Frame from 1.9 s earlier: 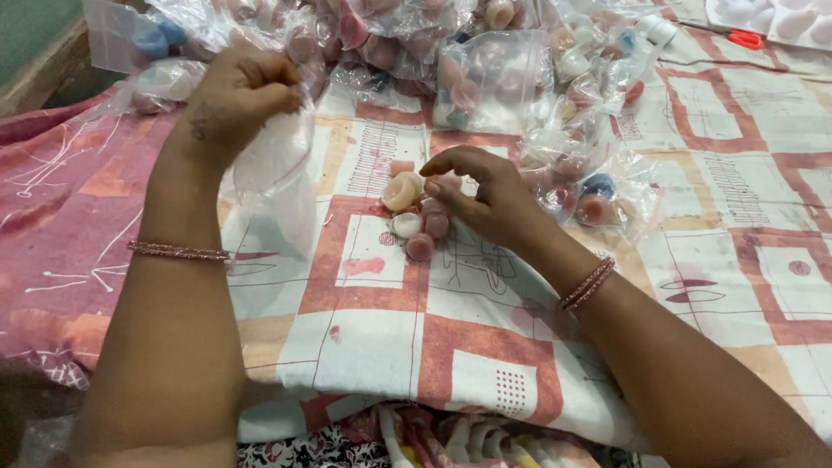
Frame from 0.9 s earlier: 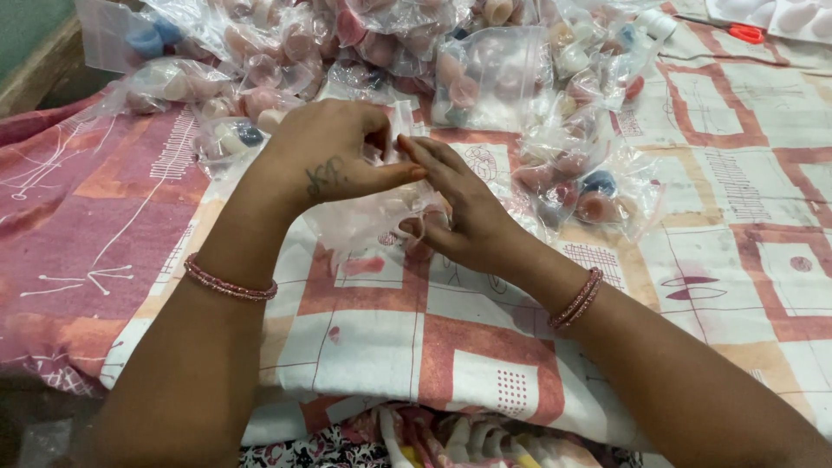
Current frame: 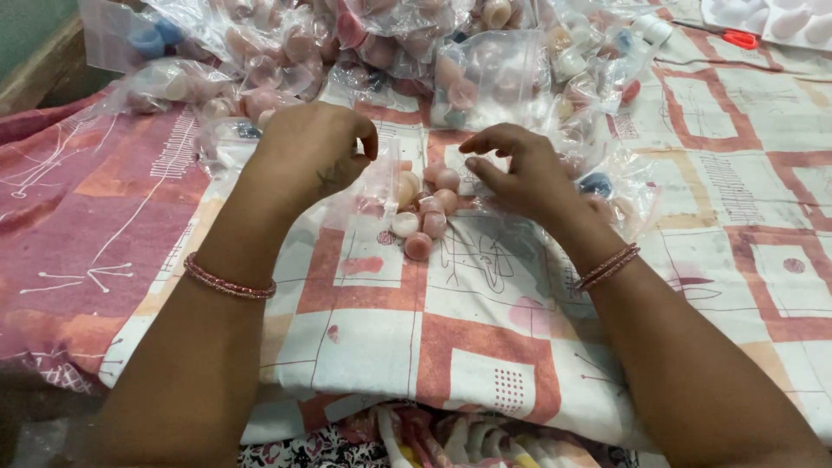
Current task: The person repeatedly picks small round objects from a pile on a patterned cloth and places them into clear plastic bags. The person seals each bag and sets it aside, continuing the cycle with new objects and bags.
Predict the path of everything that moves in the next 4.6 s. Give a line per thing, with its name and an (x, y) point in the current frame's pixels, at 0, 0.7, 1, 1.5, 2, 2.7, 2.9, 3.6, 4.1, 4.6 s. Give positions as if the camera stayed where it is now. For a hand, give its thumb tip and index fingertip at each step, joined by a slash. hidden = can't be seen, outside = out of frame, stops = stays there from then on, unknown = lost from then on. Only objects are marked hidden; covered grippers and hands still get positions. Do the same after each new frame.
clear zip bag: (368, 175) (382, 194) (388, 192) (393, 198) (393, 153) (367, 156) (370, 158) (367, 172) (357, 158) (359, 170)
clear zip bag: (335, 202) (339, 216) (349, 222) (361, 233) (335, 184) (308, 194) (305, 207) (310, 223) (293, 208) (296, 217)
small pink cup: (446, 179) (440, 179) (437, 179) (431, 179) (396, 174) hidden hidden hidden (353, 177) (344, 206)
small pale pink cup: (434, 172) (427, 166) (423, 163) (415, 158) (411, 159) hidden hidden (381, 183) (365, 172) (356, 180)
small peach cup: (404, 166) (404, 166) (404, 166) hidden hidden hidden hidden (394, 141) (367, 171) (344, 197)
left hand: (359, 159)/(366, 152) (355, 175)/(385, 157) (369, 172)/(391, 150) (401, 164)/(429, 144) (350, 119)/(379, 112) (324, 141)/(368, 125) (332, 152)/(374, 125) (344, 164)/(387, 124) (323, 143)/(362, 106) (326, 153)/(366, 124)
right hand: (474, 155)/(469, 143) (453, 205)/(430, 178) (456, 199)/(438, 181) (430, 194)/(422, 164) (462, 151)/(455, 137) (413, 181)/(383, 169) (430, 182)/(414, 178) (390, 159)/(372, 124) (370, 211)/(372, 163) (392, 166)/(390, 159)

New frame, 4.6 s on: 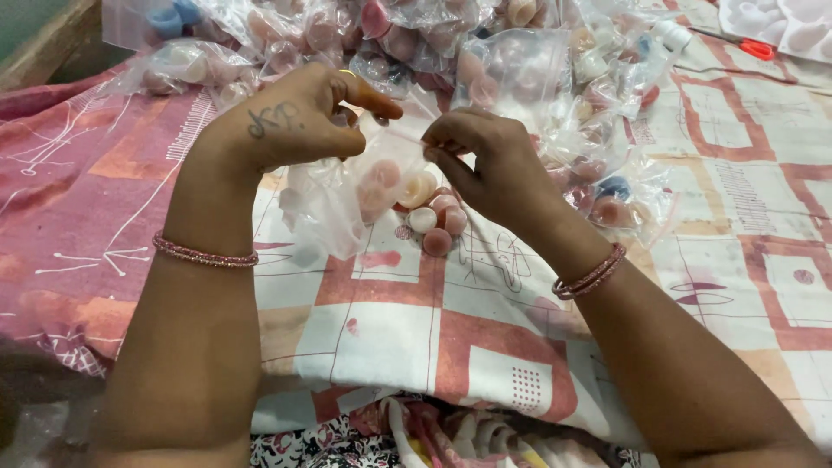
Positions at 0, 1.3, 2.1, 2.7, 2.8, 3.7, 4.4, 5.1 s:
clear zip bag: (390, 162) (394, 148) (406, 178) (439, 131) (455, 135) (506, 204) (515, 194) (516, 153)
clear zip bag: (322, 208) (328, 204) (340, 199) (345, 186) (364, 187) (422, 240) (440, 231) (451, 202)
large cream cup: (416, 189) (470, 94) (402, 198) (422, 145) (437, 156) (494, 214) (512, 212) (503, 174)
small pink cup: (372, 199) (369, 174) (397, 226) (404, 172) (423, 181) (526, 244) (539, 241) (530, 201)
small pale pink cup: (385, 173) (387, 167) (420, 161) (446, 157) (462, 170) hidden (498, 226) (486, 179)
small peach cup: (373, 190) (375, 181) (412, 171) (442, 163) (457, 178) hidden (521, 241) (514, 198)
left hand: (357, 143)/(398, 115) (357, 139)/(397, 102) (389, 123)/(405, 99) (395, 114)/(398, 94) (412, 109)/(417, 72) (480, 185)/(466, 180) (474, 161)/(473, 159) (463, 123)/(469, 117)
right hand: (424, 160)/(423, 153) (450, 125)/(485, 81) (448, 151)/(460, 140) (481, 112)/(502, 100) (504, 104)/(526, 80) (557, 159)/(547, 140) (568, 161)/(561, 150) (598, 125)/(600, 112)

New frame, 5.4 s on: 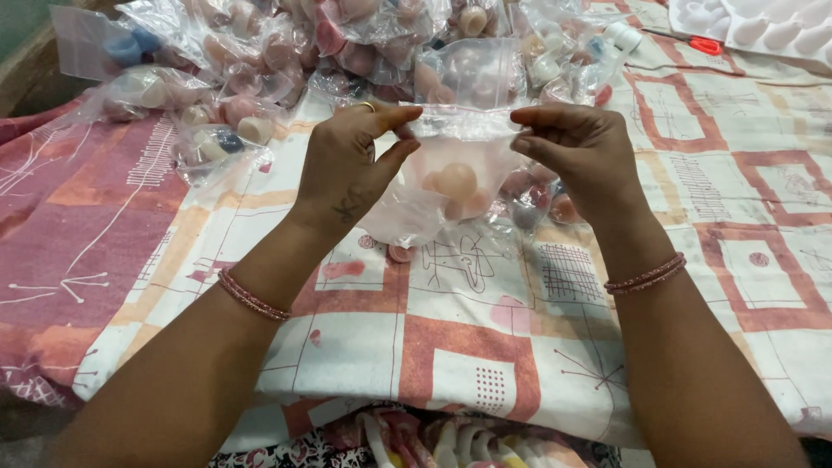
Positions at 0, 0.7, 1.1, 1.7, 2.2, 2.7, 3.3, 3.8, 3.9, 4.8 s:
clear zip bag: (462, 162) (457, 170) (455, 170) (451, 176) (455, 179) (461, 179) (408, 136) outside outside hidden
clear zip bag: (403, 214) (395, 220) (396, 230) (392, 231) (393, 244) (385, 247) (357, 253) outside outside hidden
large cream cup: (456, 181) (458, 185) (457, 183) (457, 185) (464, 185) (479, 175) (413, 144) outside hidden hidden
small pink cup: (477, 203) hidden hidden hidden hidden (464, 195) (414, 174) hidden hidden hidden
small pale pink cup: (434, 183) (432, 180) (430, 179) (430, 180) (434, 178) (441, 173) (378, 170) hidden hidden hidden
small peach cup: (454, 207) hidden hidden hidden (453, 198) (494, 188) (436, 145) hidden hidden hidden
left hand: (415, 141)/(420, 112) (400, 134)/(410, 127) (412, 152)/(415, 114) (401, 144)/(407, 129) (419, 171)/(422, 138) (418, 159)/(407, 154) (369, 140)/(358, 143) outside outside unknown
right hand: (520, 144)/(518, 116) (511, 134)/(513, 128) (492, 161)/(487, 128) (507, 146)/(503, 136) (492, 166)/(488, 143) (499, 148)/(492, 146) (504, 148)/(497, 145) (463, 170)/(464, 162) (461, 176)/(461, 163) (465, 186)/(460, 178)

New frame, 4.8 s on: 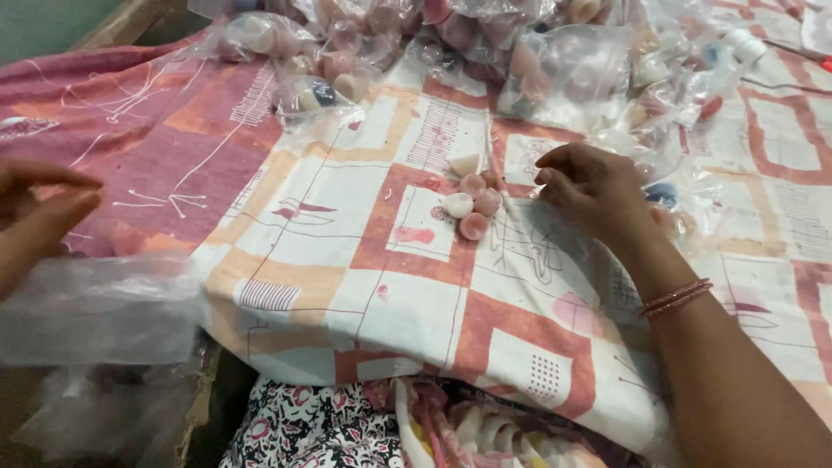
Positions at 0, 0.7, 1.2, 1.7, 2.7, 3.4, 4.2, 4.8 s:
clear zip bag: hidden (480, 180) (518, 135) (494, 138) (515, 197) (516, 206) (508, 213) (503, 213)
right hand: (545, 173)/(541, 165) (531, 166)/(521, 173) (575, 140)/(568, 144) (560, 152)/(553, 158) (553, 150)/(558, 132) (548, 149)/(554, 150) (536, 155)/(542, 151) (534, 156)/(540, 150)

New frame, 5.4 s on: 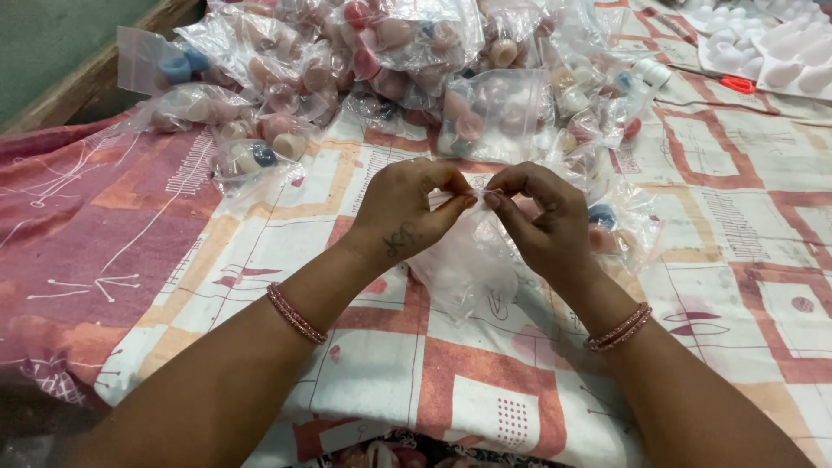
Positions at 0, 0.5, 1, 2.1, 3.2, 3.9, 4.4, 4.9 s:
clear zip bag: (464, 254) (463, 252) (466, 251) (491, 225) (487, 243) (489, 227) (478, 221) (462, 245)
left hand: (473, 199)/(464, 192) (472, 193)/(462, 186) (470, 195)/(460, 188) (454, 175)/(443, 165) (477, 195)/(466, 185) (456, 173)/(452, 165) (452, 167)/(446, 161) (469, 196)/(459, 193)
right hand: (487, 196)/(494, 189) (489, 192)/(496, 185) (491, 193)/(497, 186) (523, 171)/(533, 165) (495, 193)/(508, 194) (517, 182)/(531, 179) (515, 183)/(528, 178) (497, 198)/(509, 193)

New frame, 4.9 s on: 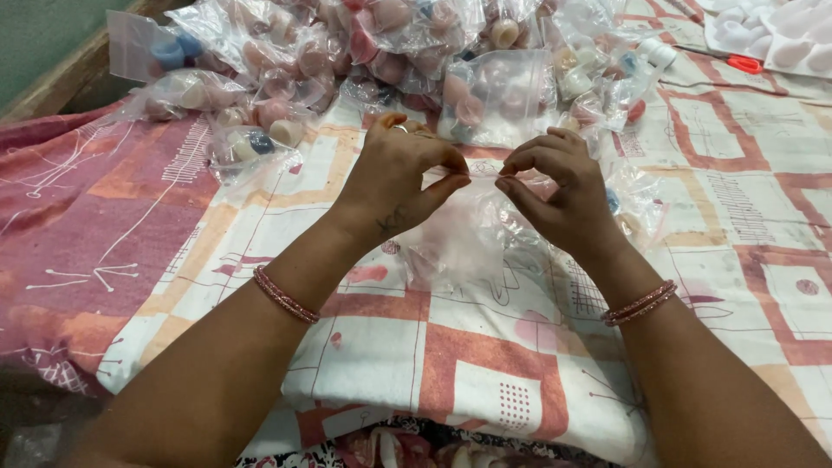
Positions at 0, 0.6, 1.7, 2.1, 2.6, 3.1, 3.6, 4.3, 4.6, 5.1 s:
clear zip bag: (462, 231) (468, 247) (464, 229) (469, 226) (469, 226) (432, 193) (455, 172) (431, 148) (415, 169) (420, 183)
left hand: (469, 181)/(458, 178) (477, 190)/(472, 180) (463, 171)/(457, 172) (461, 173)/(451, 175) (466, 175)/(459, 170) (432, 125)/(420, 132) (481, 191)/(449, 160) (406, 120)/(417, 115) (383, 140)/(400, 139) (395, 170)/(411, 164)
right hand: (497, 183)/(509, 177) (487, 190)/(500, 186) (500, 176)/(516, 174) (504, 173)/(521, 173) (501, 177)/(515, 177) (482, 202)/(477, 190) (475, 192)/(482, 211) (462, 205)/(465, 203) (438, 250)/(402, 212) (444, 250)/(430, 227)

